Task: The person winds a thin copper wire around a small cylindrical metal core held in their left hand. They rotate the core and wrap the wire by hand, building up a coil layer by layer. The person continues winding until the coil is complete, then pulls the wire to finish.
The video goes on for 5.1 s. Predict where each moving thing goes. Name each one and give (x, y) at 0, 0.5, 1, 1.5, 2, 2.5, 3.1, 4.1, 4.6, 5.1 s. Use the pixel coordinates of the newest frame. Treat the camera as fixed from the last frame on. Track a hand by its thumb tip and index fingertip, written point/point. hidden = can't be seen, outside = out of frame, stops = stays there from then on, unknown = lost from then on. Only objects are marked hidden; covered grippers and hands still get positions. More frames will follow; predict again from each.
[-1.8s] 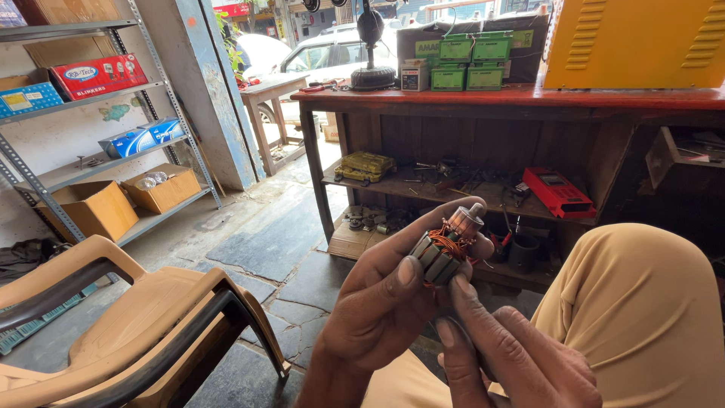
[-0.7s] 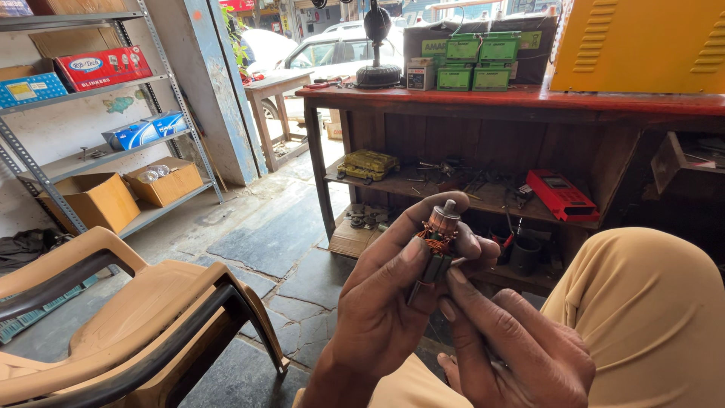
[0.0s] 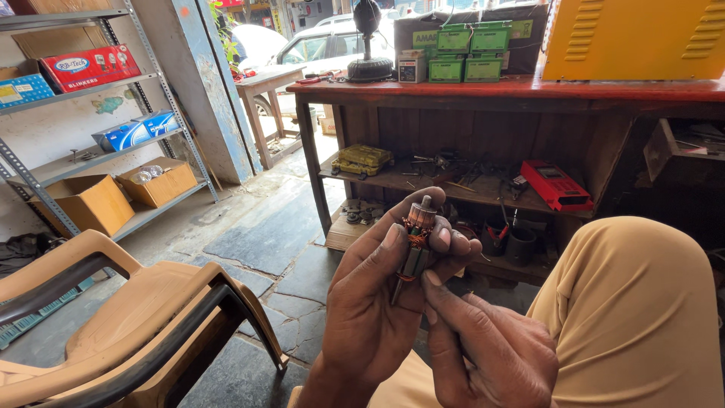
small motor armature with copper windings: (415, 244) (419, 247) (423, 259) (434, 256) (441, 270) (419, 276) (412, 302) (413, 319) (402, 314) (392, 311)
thin copper wire: hidden hidden hidden hidden hidden (453, 287) (451, 315) (448, 340) (442, 335) (426, 328)
left hand: (388, 227)/(435, 194) (394, 226)/(437, 203) (386, 235)/(442, 207) (357, 245)/(466, 206) (424, 297)/(467, 233) (425, 297)/(456, 242) (418, 322)/(435, 271) (430, 328)/(435, 285) (418, 320)/(418, 276) (402, 334)/(410, 283)
right hand: (430, 300)/(431, 274) (459, 283)/(469, 270) (465, 281)/(474, 263) (467, 262)/(470, 245) (467, 272)/(467, 263) (453, 294)/(466, 254) (461, 320)/(472, 295) (459, 315)/(462, 305) (455, 357)/(453, 319) (434, 357)/(442, 331)

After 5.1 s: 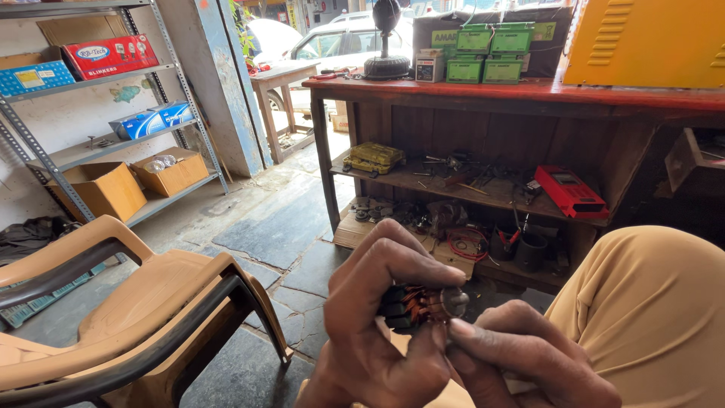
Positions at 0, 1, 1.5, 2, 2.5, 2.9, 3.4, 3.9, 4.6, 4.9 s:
small motor armature with copper windings: (419, 306) (430, 272) (423, 278) (420, 277) (406, 264) (395, 253) (424, 254) (448, 246) (443, 280) (449, 292)
thin copper wire: (449, 325) hidden hidden hidden hidden hidden hidden hidden (458, 288) (477, 335)
left hand: (428, 330)/(439, 279) (440, 288)/(450, 254) (411, 229)/(445, 243) (409, 231)/(431, 239) (385, 215)/(420, 227) (370, 227)/(430, 196) (426, 230)/(459, 209) (470, 254)/(482, 222) (446, 233)/(476, 234) (466, 244)/(485, 233)
right hand: (456, 355)/(467, 330) (446, 317)/(470, 289) (442, 315)/(460, 296) (426, 316)/(437, 302) (404, 326)/(413, 312) (414, 327)/(421, 296) (435, 312)/(438, 299) (460, 303)/(465, 279) (467, 302)/(465, 277) (468, 294)/(474, 280)

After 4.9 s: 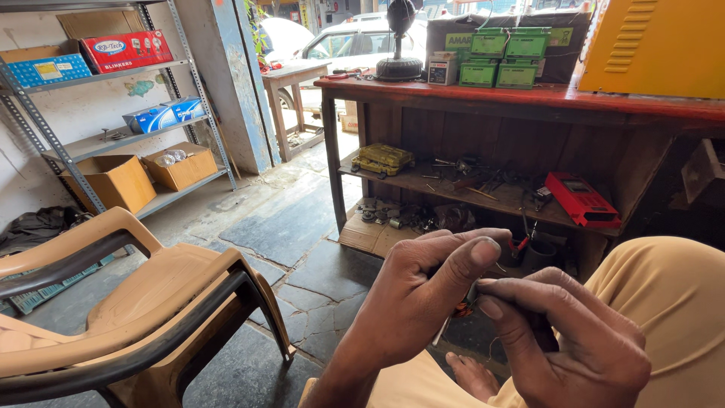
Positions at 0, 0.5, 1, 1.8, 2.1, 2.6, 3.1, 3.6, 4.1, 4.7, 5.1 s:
small motor armature with copper windings: (467, 295) (476, 279) (485, 275) (487, 285) (479, 285) (466, 261) (464, 253) (463, 247) (472, 244) (456, 232) (472, 252)
thin copper wire: (494, 340) (495, 339) (505, 344) (508, 290) (499, 282) (481, 263) (475, 287) (479, 309) (482, 328) (473, 271) (491, 278)
left hand: (488, 248)/(504, 237) (504, 280)/(515, 229) (511, 291)/(508, 206) (481, 285)/(501, 249) (455, 265)/(486, 233) (440, 227)/(470, 202) (443, 222)/(464, 196) (457, 231)/(452, 197) (470, 261)/(465, 183) (459, 238)/(445, 181) (481, 258)/(471, 200)
right hand: (485, 298)/(492, 284) (496, 280)/(509, 274) (506, 282)/(526, 269) (530, 288)/(535, 273) (516, 291)/(517, 272) (496, 285)/(496, 268) (484, 298)/(490, 284) (468, 295)/(486, 280) (494, 279)/(507, 273) (482, 290)/(484, 274) (503, 283)/(509, 262)

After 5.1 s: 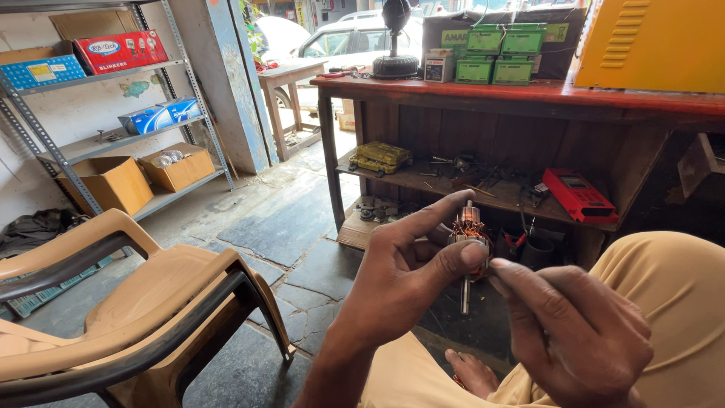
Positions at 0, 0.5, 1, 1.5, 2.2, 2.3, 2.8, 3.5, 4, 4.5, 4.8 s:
small motor armature with copper windings: (469, 247) (486, 260) (486, 267) (494, 277) (486, 264) (482, 262) (480, 263) (472, 244) (461, 228) (452, 225) (446, 229)
thin copper wire: (488, 272) (507, 264) (507, 269) (520, 275) (513, 264) (510, 262) (502, 266) (493, 256) (480, 263) (470, 265) (464, 270)
left hand: (477, 253)/(467, 195) (494, 269)/(490, 213) (499, 299)/(502, 210) (490, 315)/(514, 224) (473, 289)/(493, 223) (468, 288)/(492, 215) (459, 277)/(484, 229) (451, 253)/(472, 191) (436, 224)/(451, 172) (436, 225)/(438, 171) (446, 234)/(438, 180)
right hand: (500, 277)/(506, 257) (520, 261)/(533, 244) (515, 268)/(529, 251) (523, 276)/(546, 262) (532, 261)/(543, 245) (525, 262)/(537, 244) (519, 266)/(525, 256) (511, 260)/(507, 240) (496, 266)/(499, 243) (482, 278)/(483, 266) (474, 284)/(477, 271)

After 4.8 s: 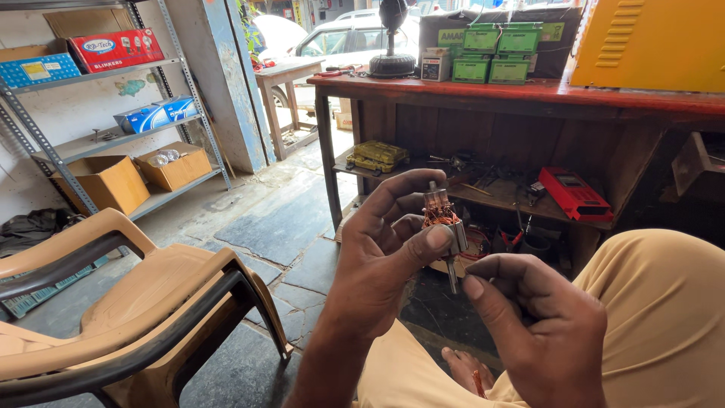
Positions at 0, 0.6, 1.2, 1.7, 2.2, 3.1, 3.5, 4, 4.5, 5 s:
small motor armature with copper windings: (444, 229) (462, 247) (467, 266) (483, 268) (495, 276) (472, 285) (435, 244) (446, 240) (440, 226) (449, 240)
thin copper wire: (462, 270) (489, 265) (495, 278) (511, 266) (518, 271) (503, 275) (464, 271) (468, 280) (459, 265) (468, 273)
left hand: (445, 233)/(436, 179) (474, 253)/(465, 197) (487, 282)/(482, 211) (498, 302)/(502, 227) (508, 311)/(508, 235) (457, 312)/(476, 251) (411, 249)/(426, 186) (421, 238)/(437, 181) (429, 228)/(421, 179) (464, 244)/(447, 194)
right hand: (472, 283)/(475, 270) (510, 283)/(509, 267) (504, 292)/(514, 266) (515, 270)/(536, 254) (535, 278)/(546, 270) (518, 283)/(516, 252) (494, 291)/(487, 265) (494, 306)/(476, 286) (476, 286)/(462, 273) (479, 289)/(483, 266)

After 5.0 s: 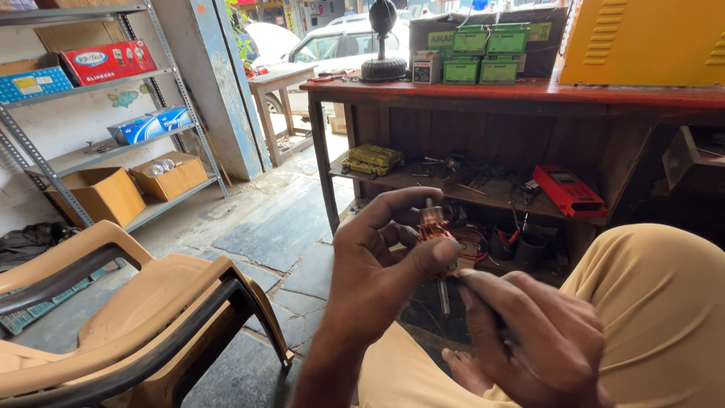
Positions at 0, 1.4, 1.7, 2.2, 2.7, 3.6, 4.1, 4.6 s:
small motor armature with copper windings: (437, 244) (466, 272) (465, 281) (463, 282) (469, 291) (463, 281) (466, 282) (469, 292)
thin copper wire: (457, 275) (493, 283) (496, 285) (494, 277) (488, 282) (480, 280) (480, 279) (491, 275)
left hand: (451, 247)/(434, 198) (489, 319)/(492, 227) (486, 329)/(493, 235) (482, 334)/(487, 237) (466, 319)/(489, 238) (446, 310)/(476, 244) (443, 314)/(472, 244) (458, 317)/(478, 242)
right hand: (468, 291)/(471, 268) (509, 291)/(522, 275) (509, 298)/(527, 278) (505, 283)/(519, 275) (496, 290)/(508, 278) (482, 283)/(502, 267) (483, 287)/(497, 268) (494, 281)/(507, 273)

